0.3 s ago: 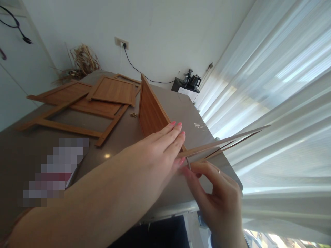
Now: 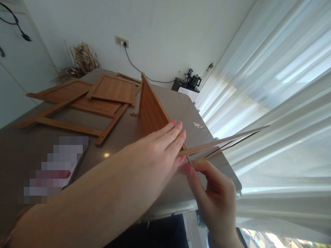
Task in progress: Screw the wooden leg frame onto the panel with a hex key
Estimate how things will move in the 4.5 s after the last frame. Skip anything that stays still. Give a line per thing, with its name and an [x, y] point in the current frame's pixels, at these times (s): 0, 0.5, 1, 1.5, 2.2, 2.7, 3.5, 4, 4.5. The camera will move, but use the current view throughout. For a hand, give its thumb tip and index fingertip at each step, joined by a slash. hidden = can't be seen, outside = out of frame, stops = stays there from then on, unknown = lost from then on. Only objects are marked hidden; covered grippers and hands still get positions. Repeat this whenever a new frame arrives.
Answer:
metal hex key: [190, 163] [189, 160] [192, 172] [213, 194] [207, 193] [219, 187] [235, 214] [233, 199] hidden
wooden leg frame: [220, 147] [218, 147] [215, 146] [215, 147] [228, 152] [227, 152] [224, 152] [224, 151] [222, 149]
wooden panel: [153, 111] [151, 112] [149, 112] [148, 112] [162, 111] [160, 113] [156, 113] [155, 113] [152, 112]
left hand: [178, 162]/[196, 147] [178, 159]/[200, 136] [176, 158]/[195, 137] [178, 160]/[201, 139] [177, 159]/[199, 136] [186, 162]/[195, 138] [188, 160]/[188, 136] [189, 159]/[189, 137] [182, 159]/[187, 137]
right hand: [187, 171]/[185, 177] [186, 169]/[181, 177] [192, 162]/[184, 178] [211, 167]/[205, 196] [209, 187]/[209, 184] [222, 177]/[223, 175] [213, 192]/[211, 175] [233, 196]/[216, 197] unknown

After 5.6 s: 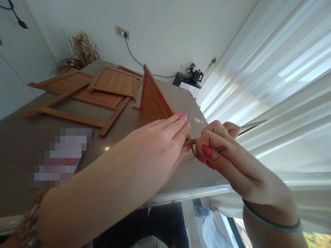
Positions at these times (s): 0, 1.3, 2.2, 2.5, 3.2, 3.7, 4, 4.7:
wooden leg frame: [242, 129] [214, 139] [220, 135] stops
left hand: [185, 148]/[189, 130] [180, 148]/[189, 131] [185, 148]/[188, 129] [186, 147]/[189, 128] [178, 151]/[187, 133] [179, 150]/[186, 132] stops
right hand: [205, 147]/[209, 162] [199, 148]/[204, 153] [202, 148]/[199, 159] [200, 148]/[198, 159] [207, 145]/[200, 153] [206, 149]/[200, 156] [207, 144]/[201, 154] [199, 152]/[199, 155]

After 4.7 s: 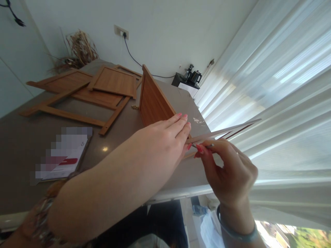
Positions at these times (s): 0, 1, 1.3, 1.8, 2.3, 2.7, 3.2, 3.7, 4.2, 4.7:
metal hex key: [202, 147] [194, 159] [192, 162] [198, 157] [191, 152] [190, 151] stops
wooden leg frame: [218, 135] [232, 139] [229, 141] [233, 141] [229, 138] [222, 137] stops
wooden panel: [155, 103] [165, 98] [166, 99] [169, 99] [173, 102] [174, 105] [175, 106] [174, 106] stops
left hand: [182, 147]/[189, 129] [189, 146]/[192, 128] [185, 146]/[192, 127] [187, 146]/[194, 127] [193, 146]/[191, 129] [189, 144]/[192, 126] [187, 145]/[197, 127] [187, 145]/[199, 128] [183, 148]/[202, 130] [184, 149]/[200, 130]
right hand: [199, 149]/[199, 152] [202, 164]/[196, 156] [193, 169]/[187, 162] [202, 162]/[198, 162] [195, 156]/[189, 158] [194, 155]/[188, 156] [194, 153]/[187, 155] [191, 151]/[192, 155] [191, 152]/[179, 159] [195, 149]/[181, 158]

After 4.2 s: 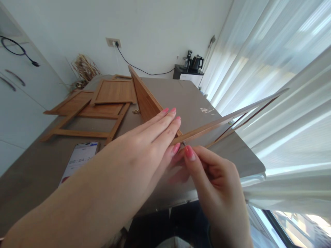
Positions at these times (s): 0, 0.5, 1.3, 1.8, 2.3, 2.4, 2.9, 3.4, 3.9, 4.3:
metal hex key: [184, 147] [184, 150] [178, 152] [186, 146] [199, 147] [193, 153] [188, 151] [191, 151] [185, 148] [185, 150]
wooden leg frame: [218, 130] [219, 130] [227, 125] [229, 130] [225, 134] [225, 134] [225, 134] [227, 130] [226, 133] [226, 133]
wooden panel: [147, 102] [145, 102] [141, 100] [140, 99] [142, 99] [142, 99] [142, 99] [141, 98] stops
left hand: [169, 152]/[194, 124] [170, 153]/[191, 124] [167, 149]/[182, 122] [189, 200]/[182, 121] [168, 151]/[181, 122] [167, 151]/[180, 122] [170, 152]/[180, 124] stops
right hand: [183, 155]/[171, 165] [187, 149]/[174, 162] [187, 154]/[189, 157] [185, 155]/[193, 161] [194, 144]/[180, 163] [193, 145]/[181, 162] [188, 152]/[183, 171] [187, 155]/[194, 160] [182, 153]/[172, 164] [180, 156]/[195, 161]

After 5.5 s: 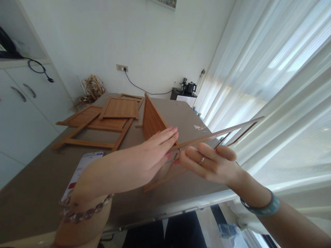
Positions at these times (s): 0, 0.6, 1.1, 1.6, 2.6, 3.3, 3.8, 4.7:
metal hex key: [176, 156] [178, 152] [183, 156] [183, 156] [179, 151] [175, 160] [175, 162] [177, 153]
left hand: [164, 163]/[183, 146] [176, 163]/[177, 136] [167, 159]/[180, 137] [168, 159]/[180, 136] [171, 160]/[180, 137] [174, 158]/[180, 137] [170, 165]/[181, 140] [167, 158]/[180, 140]
right hand: [180, 158]/[188, 161] [182, 155]/[191, 162] [186, 154]/[178, 164] [183, 159]/[187, 159] [180, 155]/[179, 173] [184, 150]/[180, 178] [182, 150]/[182, 179] [183, 153]/[192, 164]

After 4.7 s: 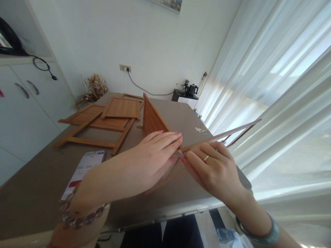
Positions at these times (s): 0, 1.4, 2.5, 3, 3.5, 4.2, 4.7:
metal hex key: [179, 155] [181, 157] [174, 163] [194, 156] [186, 159] [186, 158] [210, 134]
wooden leg frame: [210, 142] [209, 148] [209, 143] [213, 147] [213, 147] [213, 148] [204, 149]
left hand: [169, 160]/[183, 143] [174, 162]/[183, 144] [181, 204]/[182, 140] [175, 164]/[185, 143] [171, 161]/[185, 144] [172, 161]/[187, 144] [185, 179]/[187, 143]
right hand: [186, 156]/[194, 167] [183, 158]/[181, 189] [187, 158]/[192, 163] [190, 152]/[183, 172] [185, 161]/[191, 169] [185, 163]/[186, 169] [209, 136]/[202, 136]

